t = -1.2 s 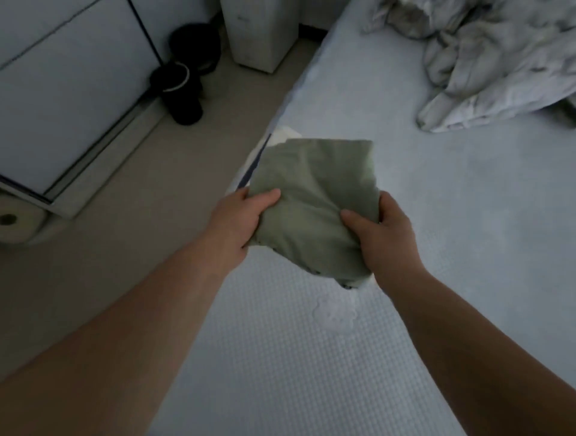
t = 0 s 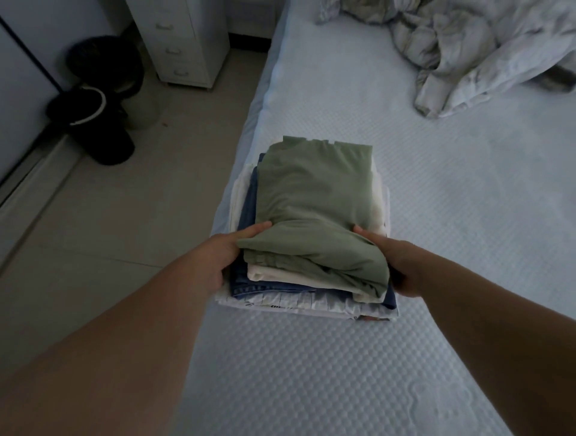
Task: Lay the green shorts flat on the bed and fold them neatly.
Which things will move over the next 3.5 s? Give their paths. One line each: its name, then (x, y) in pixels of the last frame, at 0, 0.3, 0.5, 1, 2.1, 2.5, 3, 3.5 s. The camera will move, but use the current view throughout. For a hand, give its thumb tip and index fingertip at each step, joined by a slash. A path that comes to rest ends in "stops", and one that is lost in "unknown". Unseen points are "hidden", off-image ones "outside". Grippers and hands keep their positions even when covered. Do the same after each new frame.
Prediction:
folded green shorts: (315, 216) (344, 280) outside hidden hidden hidden hidden hidden
stack of folded clothes: (311, 238) (345, 306) outside hidden hidden hidden hidden hidden
left hand: (274, 222)/(258, 239) (305, 290)/(252, 296) outside/(269, 398) unknown
right hand: (348, 232)/(354, 251) (408, 314)/(407, 323) outside unknown

